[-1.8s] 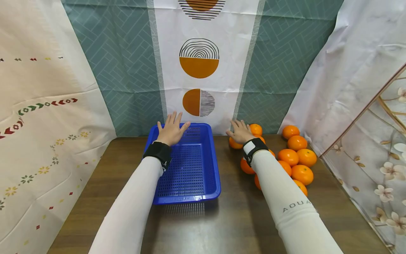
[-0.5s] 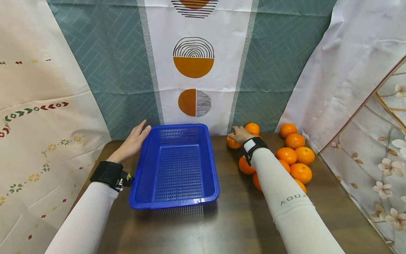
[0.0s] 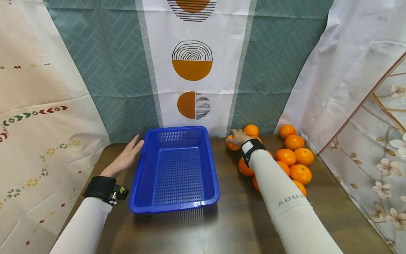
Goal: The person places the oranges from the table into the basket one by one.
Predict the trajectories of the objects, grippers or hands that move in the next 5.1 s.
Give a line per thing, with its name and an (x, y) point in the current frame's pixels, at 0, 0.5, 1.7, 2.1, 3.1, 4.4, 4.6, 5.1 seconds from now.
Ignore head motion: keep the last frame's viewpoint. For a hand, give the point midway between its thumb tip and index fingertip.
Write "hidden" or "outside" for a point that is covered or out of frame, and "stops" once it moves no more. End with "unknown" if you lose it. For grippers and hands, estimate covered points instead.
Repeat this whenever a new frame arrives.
orange: (233, 143) (232, 143) (232, 143) (231, 143) (226, 132) (180, 128) (174, 133) (171, 140)
left hand: (138, 138) (138, 151) (144, 158) stops
right hand: (228, 135) (227, 135) (225, 142) (225, 143) (219, 131) (173, 128) (167, 132) (164, 140)

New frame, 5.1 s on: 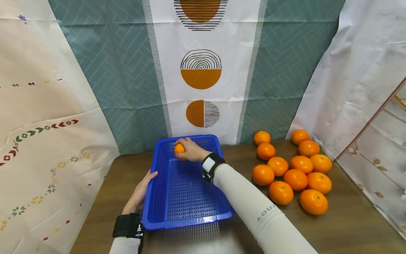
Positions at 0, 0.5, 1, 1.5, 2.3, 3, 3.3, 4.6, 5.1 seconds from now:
orange: (181, 150) (178, 158) (175, 161) stops
right hand: (174, 150) (171, 158) (168, 162) (167, 163) (168, 162) (168, 156) (169, 152) (177, 132) (185, 124)

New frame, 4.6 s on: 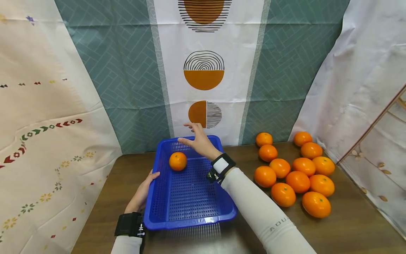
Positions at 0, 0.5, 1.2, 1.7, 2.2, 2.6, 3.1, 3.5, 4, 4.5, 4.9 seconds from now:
orange: (265, 176) (265, 176) (265, 176) (265, 176) (265, 176) (265, 176) (265, 176) (265, 176) (262, 177) (261, 177) (257, 176)
right hand: (179, 132) (187, 125) (213, 119) (230, 121) (239, 127) (243, 131) (246, 145) (249, 157) (254, 169) (254, 174) (250, 175)

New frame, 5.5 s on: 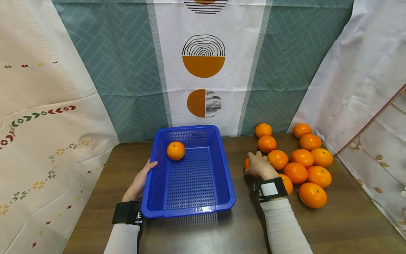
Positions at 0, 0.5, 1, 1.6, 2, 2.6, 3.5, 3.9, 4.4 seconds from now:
orange: (253, 165) (253, 165) (251, 161) (249, 151) (249, 147) (248, 143) (237, 132) (219, 126) (199, 129)
right hand: (245, 166) (245, 166) (244, 161) (241, 148) (241, 144) (241, 141) (229, 129) (210, 124) (190, 129)

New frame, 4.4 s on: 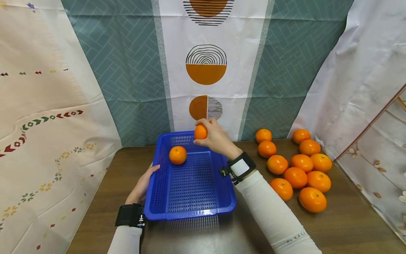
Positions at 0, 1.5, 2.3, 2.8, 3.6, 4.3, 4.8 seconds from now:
orange: (202, 133) (194, 149) (194, 152) stops
right hand: (193, 133) (185, 150) (186, 154) (187, 152) (189, 152) (186, 152) (185, 148)

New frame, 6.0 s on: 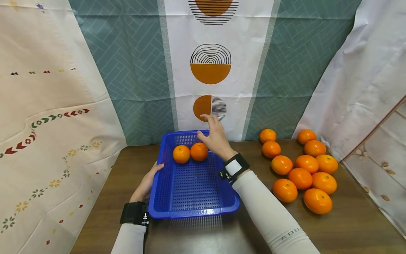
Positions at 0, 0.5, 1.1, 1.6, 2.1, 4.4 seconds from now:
right hand: (197, 124) (209, 115) (229, 115) (239, 127) (250, 136) unknown

